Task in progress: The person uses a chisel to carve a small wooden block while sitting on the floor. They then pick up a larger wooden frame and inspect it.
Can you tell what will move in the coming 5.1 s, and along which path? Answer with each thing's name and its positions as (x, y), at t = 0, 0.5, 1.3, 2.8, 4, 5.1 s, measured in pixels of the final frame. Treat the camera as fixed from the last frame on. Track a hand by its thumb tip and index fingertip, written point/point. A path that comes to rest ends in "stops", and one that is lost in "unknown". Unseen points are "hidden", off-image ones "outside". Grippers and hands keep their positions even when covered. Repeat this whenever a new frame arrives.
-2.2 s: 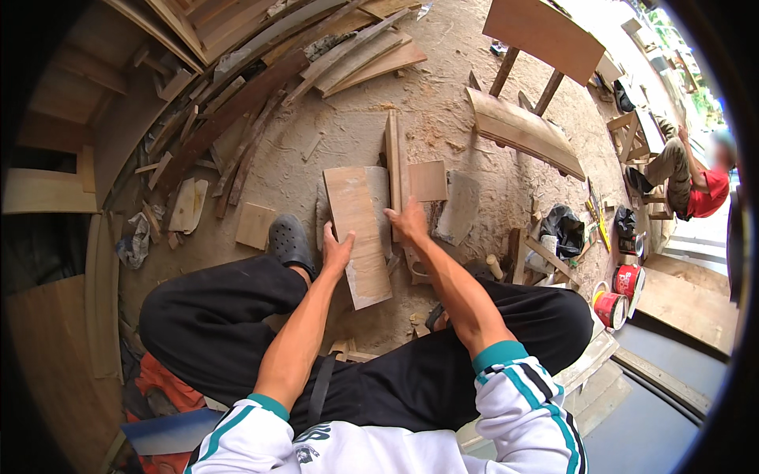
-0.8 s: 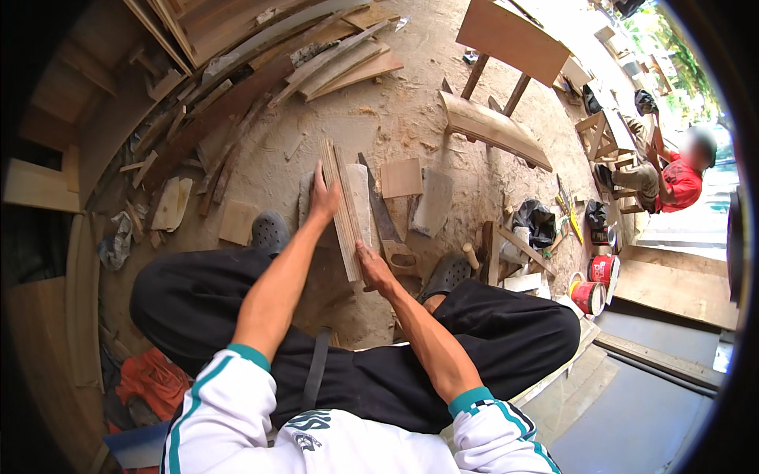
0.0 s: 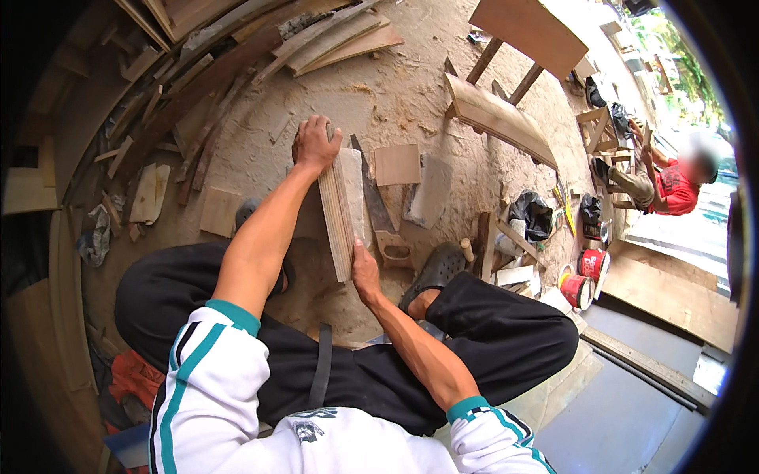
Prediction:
flat plywood board: (332, 216) (333, 215) (331, 216) (330, 193) (326, 190) (408, 179)
stack of plywood boards: (339, 213) (340, 213) (338, 215) (336, 192) (332, 189) (419, 179)
left hand: (340, 131)/(328, 121) (340, 135)/(328, 121) (341, 136)/(330, 122) (330, 129)/(321, 124) (324, 124)/(310, 120) (321, 200)/(295, 175)
right hand: (359, 241)/(355, 242) (365, 242)/(351, 243) (352, 253)/(335, 253) (333, 257)/(361, 220) (325, 256)/(355, 217) (413, 219)/(438, 195)

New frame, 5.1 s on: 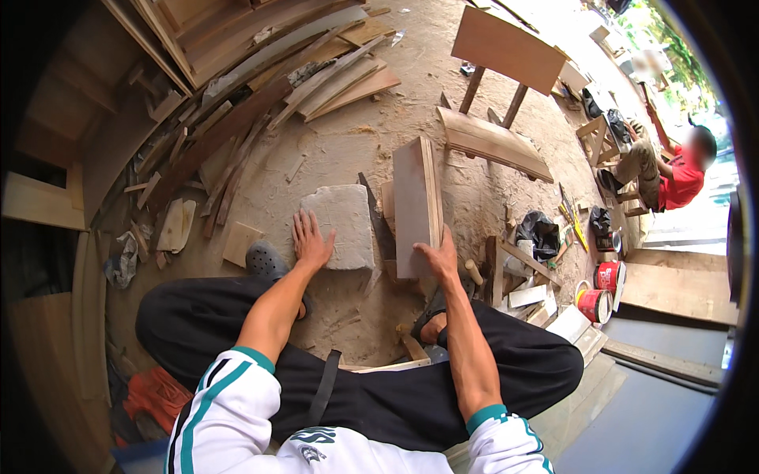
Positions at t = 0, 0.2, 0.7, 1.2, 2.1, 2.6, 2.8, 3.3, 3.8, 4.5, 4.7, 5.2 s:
flat plywood board: (410, 209) (406, 213) (407, 202) (410, 205) (415, 204) (410, 206) (413, 206) (415, 200) (386, 160) (359, 137) (348, 148) (352, 146)
stack of plywood boards: (421, 207) (416, 212) (417, 201) (419, 204) (422, 203) (418, 205) (420, 207) (423, 200) (388, 165) (362, 141) (351, 152) (357, 151)
pale concrete block: (338, 226) (338, 226) (338, 226) (339, 226) (311, 153) (293, 169) (291, 187) (328, 226) (335, 233) (331, 244) stops
left hand: (333, 233)/(309, 211) (337, 215)/(316, 192) (343, 256)/(325, 233) (325, 233)/(314, 241) (314, 169)/(283, 155) (300, 176)/(269, 165) (294, 182)/(258, 176) (318, 226)/(303, 229) (319, 246)/(302, 252) (295, 217)/(287, 221) (258, 179)/(248, 176) (231, 141)/(217, 125)
right hand: (418, 245)/(440, 221) (412, 252)/(432, 230) (415, 235)/(432, 218) (418, 240)/(435, 221) (414, 238)/(429, 222) (412, 237)/(429, 223) (414, 236)/(428, 223) (424, 233)/(439, 217) (388, 182)/(390, 179) (344, 159)/(346, 168) (339, 187)/(360, 181) (328, 250)/(353, 210)

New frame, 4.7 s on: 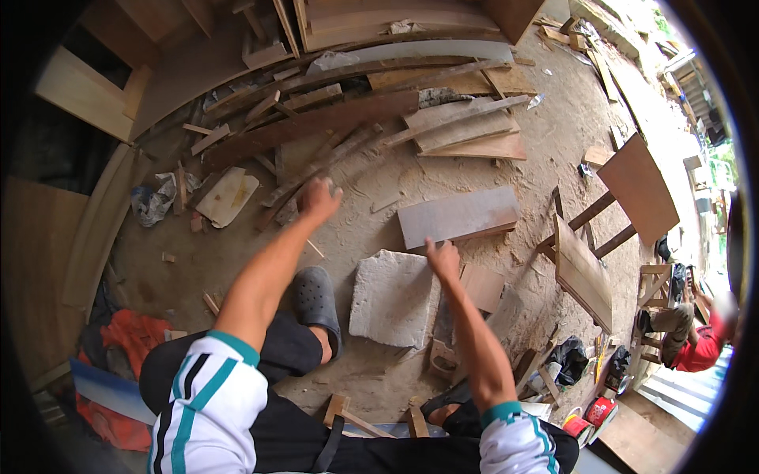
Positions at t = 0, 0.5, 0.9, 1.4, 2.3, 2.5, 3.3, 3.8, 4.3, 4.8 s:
long brown wooden plank: (308, 122) (318, 123) (323, 142) (320, 141) (368, 197) (357, 278) (432, 393) (450, 368) (433, 356) (389, 323)
left hand: (344, 193)/(333, 183) (329, 133)/(320, 106) (327, 174)/(324, 163) (342, 161)/(330, 129) (372, 215)/(347, 167) (402, 264)/(377, 213) (457, 324)/(446, 308) (334, 263)/(315, 259) (385, 312)/(385, 299) (359, 293)/(361, 286)
right hand: (425, 244)/(447, 244) (386, 305)/(430, 276) (385, 300)/(431, 272) (386, 303)/(429, 274) (408, 291)/(433, 270) (502, 273)/(488, 266) (584, 370)/(564, 358) (588, 367)/(567, 354) (565, 354)/(551, 345) (482, 355)/(480, 368)

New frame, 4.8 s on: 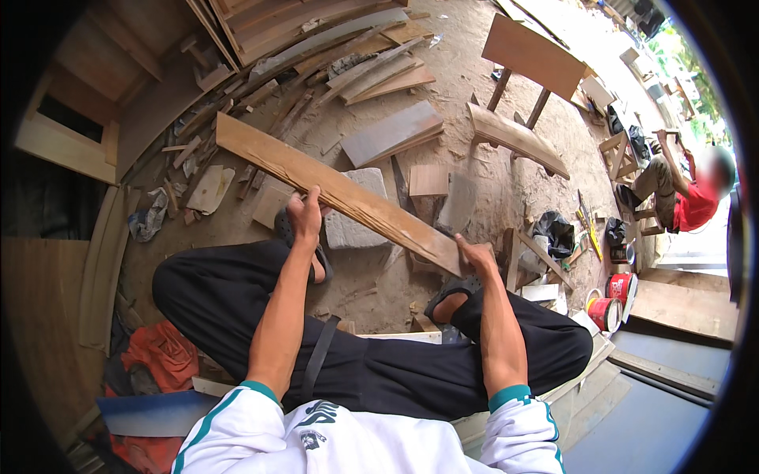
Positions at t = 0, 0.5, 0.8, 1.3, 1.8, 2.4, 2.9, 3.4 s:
long brown wooden plank: (338, 191) (333, 191) (328, 189) (344, 162) (349, 163) (347, 164) (352, 161) (350, 157)
left hand: (314, 186)/(316, 186) (303, 183)/(304, 183) (302, 190)/(300, 193) (335, 171)/(329, 171) (337, 172)/(338, 170) (334, 173)/(338, 173) (341, 157)/(330, 159) (354, 149)/(329, 145)
right hand: (454, 236)/(462, 257) (406, 236)/(416, 234) (445, 218)/(465, 213) (432, 245)/(445, 239) (426, 247)/(436, 249) (427, 255)/(435, 255) (432, 255)/(438, 258) (431, 165)/(438, 163)

